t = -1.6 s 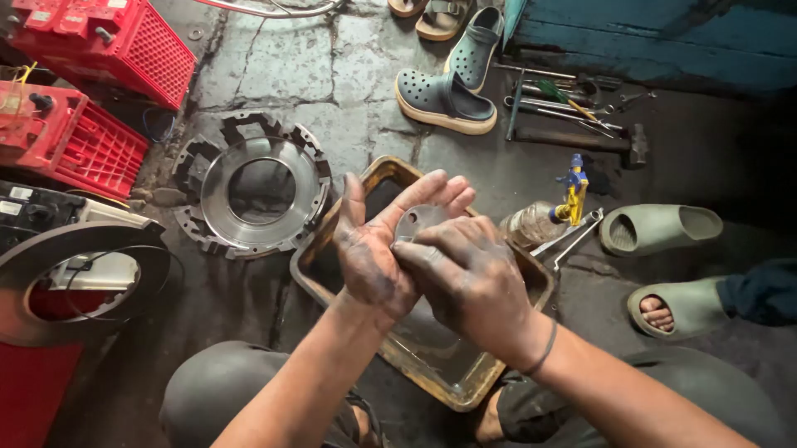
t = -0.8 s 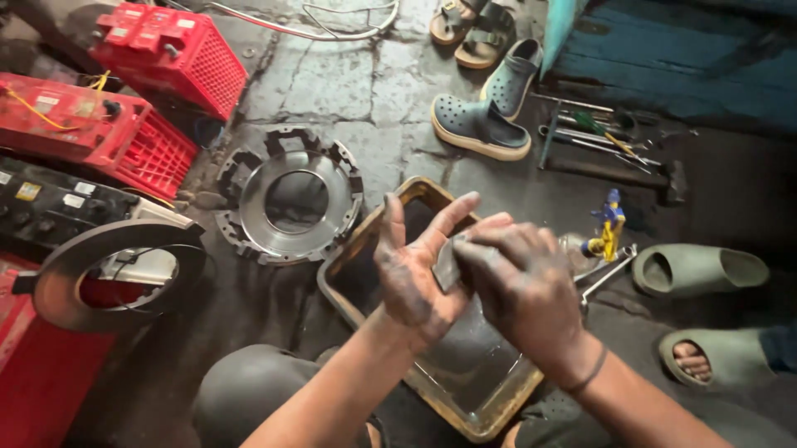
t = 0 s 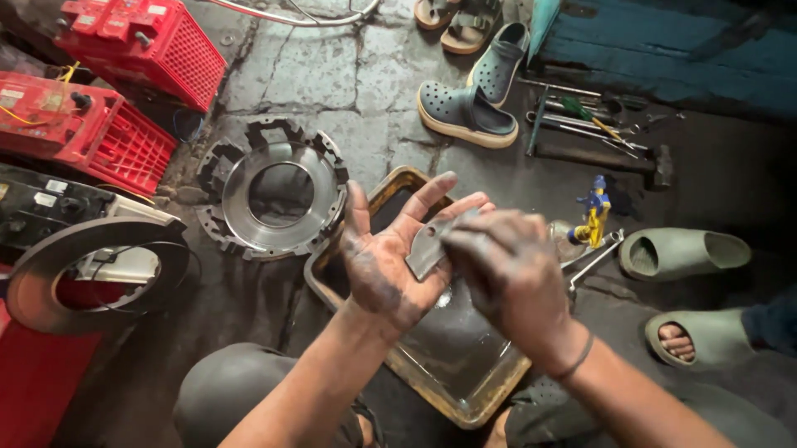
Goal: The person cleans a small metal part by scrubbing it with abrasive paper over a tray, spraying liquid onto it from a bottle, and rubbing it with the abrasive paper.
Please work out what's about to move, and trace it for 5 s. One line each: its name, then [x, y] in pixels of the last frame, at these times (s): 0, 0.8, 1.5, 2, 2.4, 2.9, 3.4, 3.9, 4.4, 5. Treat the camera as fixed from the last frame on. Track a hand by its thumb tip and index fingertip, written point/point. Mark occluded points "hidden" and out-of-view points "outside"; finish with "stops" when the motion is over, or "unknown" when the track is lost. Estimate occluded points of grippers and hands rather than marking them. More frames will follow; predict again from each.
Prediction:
small curved metal plate with a hole: [430, 245] [425, 231] [420, 236] [420, 224] [420, 227] [427, 232] [424, 236] [428, 256] [432, 275] [423, 258]
piece of gray abrasive paper: hidden [485, 220] [489, 247] hidden hidden hidden hidden hidden hidden hidden
left hand: [345, 185]/[452, 179] [336, 177]/[433, 174] [341, 175]/[426, 184] [352, 178]/[422, 176] [333, 171]/[428, 169] [347, 173]/[438, 174] [354, 179]/[450, 184] [357, 180]/[456, 185] [371, 189]/[469, 202] [359, 179]/[447, 196]
right hand: [454, 260]/[446, 235] [499, 209]/[497, 199] [481, 237]/[466, 219] [423, 269]/[407, 252] [426, 255]/[423, 238] [415, 276]/[411, 256] [424, 272]/[419, 249] [438, 271]/[431, 242] [444, 276]/[443, 251] [425, 292]/[419, 274]

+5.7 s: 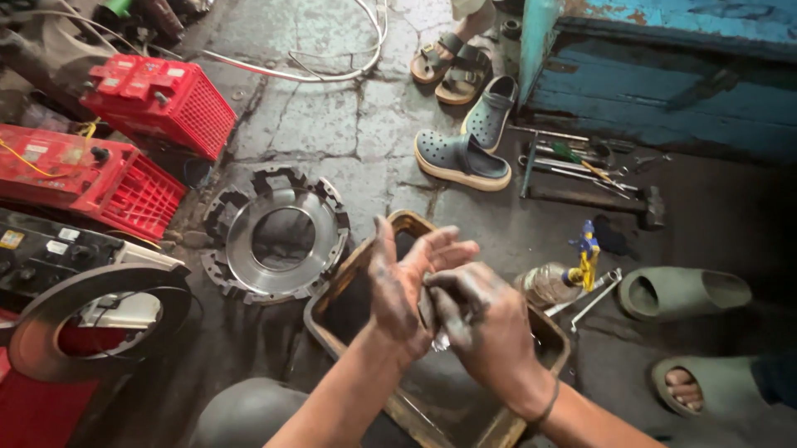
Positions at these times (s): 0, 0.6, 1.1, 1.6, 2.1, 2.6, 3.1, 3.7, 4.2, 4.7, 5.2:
small curved metal plate with a hole: [427, 305] [416, 292] [424, 281] [422, 272] [430, 279] [461, 254] [454, 250] [449, 253] [432, 247] [444, 255] [442, 253]
piece of gray abrasive paper: hidden hidden hidden [473, 282] [475, 266] [490, 251] [480, 253] [486, 266] [493, 252] [471, 258] [464, 283]
left hand: [370, 221]/[455, 232] [353, 213]/[450, 219] [343, 210]/[433, 213] [336, 200]/[425, 202] [373, 207]/[429, 211] [465, 257]/[473, 261] [448, 242]/[464, 256] [445, 237]/[451, 259] [421, 227]/[437, 249] [445, 243]/[454, 264] [433, 226]/[442, 252]
right hand: [437, 296]/[433, 281] [424, 316]/[415, 297] [437, 305]/[431, 288] [496, 265]/[480, 262] [491, 254]/[486, 249] [494, 243]/[499, 244] [487, 254]/[485, 243] [481, 266]/[478, 245] [486, 255]/[483, 247] [464, 252]/[460, 258] [460, 280]/[451, 293]

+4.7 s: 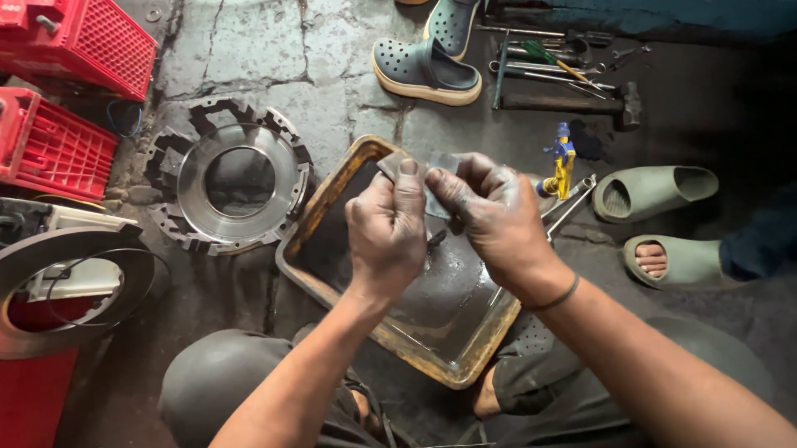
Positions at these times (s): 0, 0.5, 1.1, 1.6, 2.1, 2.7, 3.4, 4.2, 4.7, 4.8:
small curved metal plate with a hole: [411, 180] [407, 178] [430, 195] [397, 165] [398, 182] [389, 179] [394, 183] [406, 181] [413, 192] [401, 184]
piece of gray abrasive paper: [442, 180] [436, 211] [456, 169] [453, 180] [453, 169] [452, 163] [467, 165] [487, 165] [493, 139] [480, 141]
left hand: [410, 166]/[423, 190] [392, 147]/[408, 178] [417, 164]/[430, 186] [380, 135]/[392, 183] [423, 182]/[432, 207] [414, 165]/[425, 197] [424, 168]/[432, 191] [429, 176]/[445, 194] [452, 192]/[464, 191] [431, 175]/[440, 196]
right hand: [434, 175]/[430, 182] [431, 207]/[423, 223] [451, 175]/[435, 189] [462, 173]/[453, 175] [453, 167]/[450, 172] [453, 169]/[447, 182] [458, 163]/[445, 178] [465, 181]/[446, 183] [466, 147]/[461, 187] [461, 165]/[451, 186]

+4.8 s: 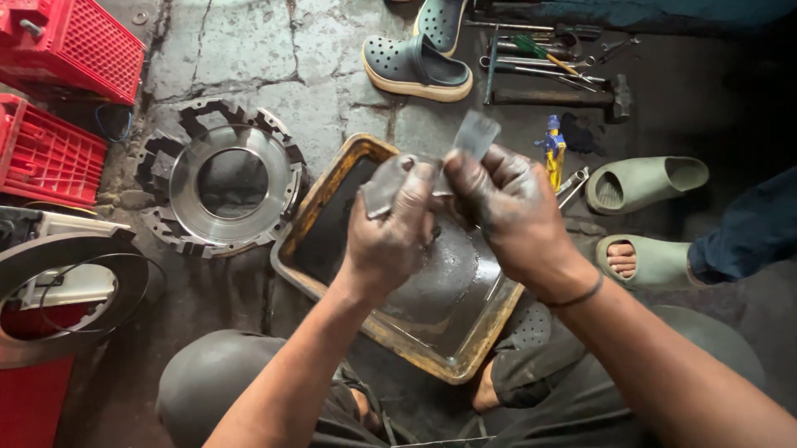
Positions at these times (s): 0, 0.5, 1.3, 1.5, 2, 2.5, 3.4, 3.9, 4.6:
small curved metal plate with a hole: [396, 182] [416, 189] [432, 209] [448, 208] [408, 213] [375, 177] [404, 218] stops
piece of gray abrasive paper: [474, 137] [520, 122] [469, 112] [508, 94] [527, 94] [497, 146] [443, 180] [444, 175] hidden
left hand: [425, 171]/[435, 192] [432, 183]/[444, 205] [431, 194]/[464, 246] [404, 190]/[463, 227] [442, 189]/[463, 156] [386, 136]/[405, 195] [397, 171]/[429, 174] [386, 175]/[419, 163] [407, 175]/[433, 156]
right hand: [456, 161]/[446, 183] [502, 120]/[479, 153] [470, 122]/[461, 126] [505, 105]/[491, 110] [521, 100]/[496, 123] [490, 166]/[494, 179] [425, 222]/[423, 181] [436, 195]/[445, 159] [405, 227]/[420, 218]

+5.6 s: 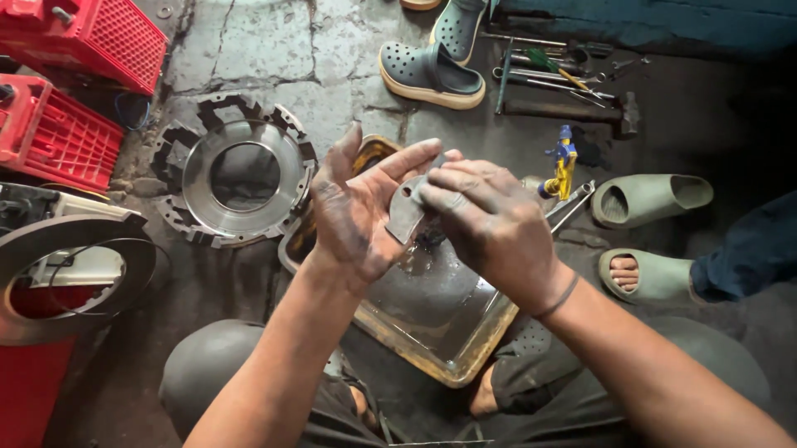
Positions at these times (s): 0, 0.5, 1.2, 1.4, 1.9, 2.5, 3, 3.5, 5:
small curved metal plate with a hole: [408, 207] [410, 199] [398, 196] [391, 211] [433, 211] [408, 197] [423, 204] [419, 209] [395, 215]
piece of gray abrasive paper: [436, 167] hidden hidden hidden hidden hidden hidden [582, 335] [582, 335]
clear spray bottle with yellow and blue nozzle: [548, 187] [548, 187] [548, 187] [548, 187] [562, 194] [621, 269] [504, 413] [486, 396] [473, 344]
left hand: [345, 128]/[437, 144] [343, 136]/[422, 141] [396, 159]/[422, 184] [372, 154]/[403, 203] [414, 155]/[468, 169] [384, 158]/[416, 164] [408, 185]/[420, 177] [413, 190]/[417, 178] [406, 198]/[408, 214]
right hand: [442, 214]/[426, 187] [425, 249]/[401, 225] [706, 247]/[738, 216] [618, 325]/[643, 301] [532, 179]/[557, 146] [558, 230]/[541, 178] [463, 334]/[458, 303] [448, 327]/[450, 290] [442, 340]/[442, 303]

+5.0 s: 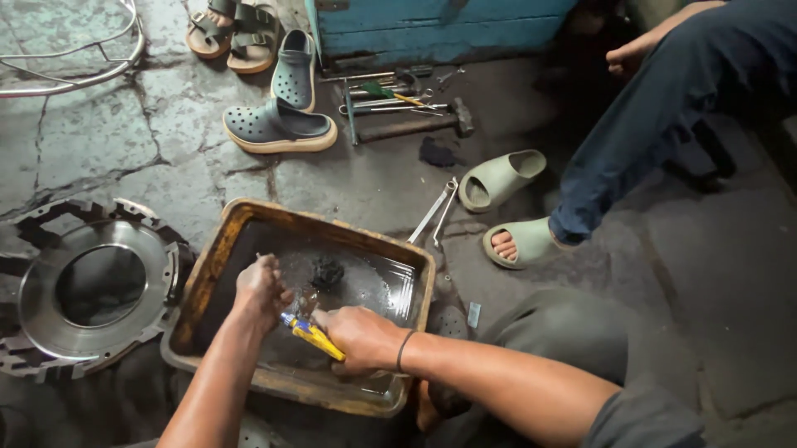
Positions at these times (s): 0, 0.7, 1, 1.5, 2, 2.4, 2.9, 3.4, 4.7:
small curved metal plate with a hole: [265, 268] [278, 270] [283, 271] [292, 276] [282, 271] [284, 263] [270, 272] [278, 236] hidden
clear spray bottle with yellow and blue nozzle: [339, 351] [345, 329] [350, 322] [373, 333] [363, 347] [357, 353] [355, 351] [360, 337] [354, 334]
left hand: [271, 248]/[277, 262] [276, 249]/[286, 262] [286, 264]/[294, 265] [289, 259]/[294, 263] [263, 234]/[283, 267] [288, 259]/[292, 249] [252, 243]/[270, 270] [291, 243]/[294, 246] [289, 250]/[293, 256]
right hand: [336, 365]/[325, 330] [340, 342]/[332, 308] [344, 338]/[334, 299] [350, 337]/[337, 303] [345, 341]/[338, 307] [336, 346]/[329, 312] [340, 350]/[320, 315] [338, 344]/[326, 309] [339, 333]/[318, 281]

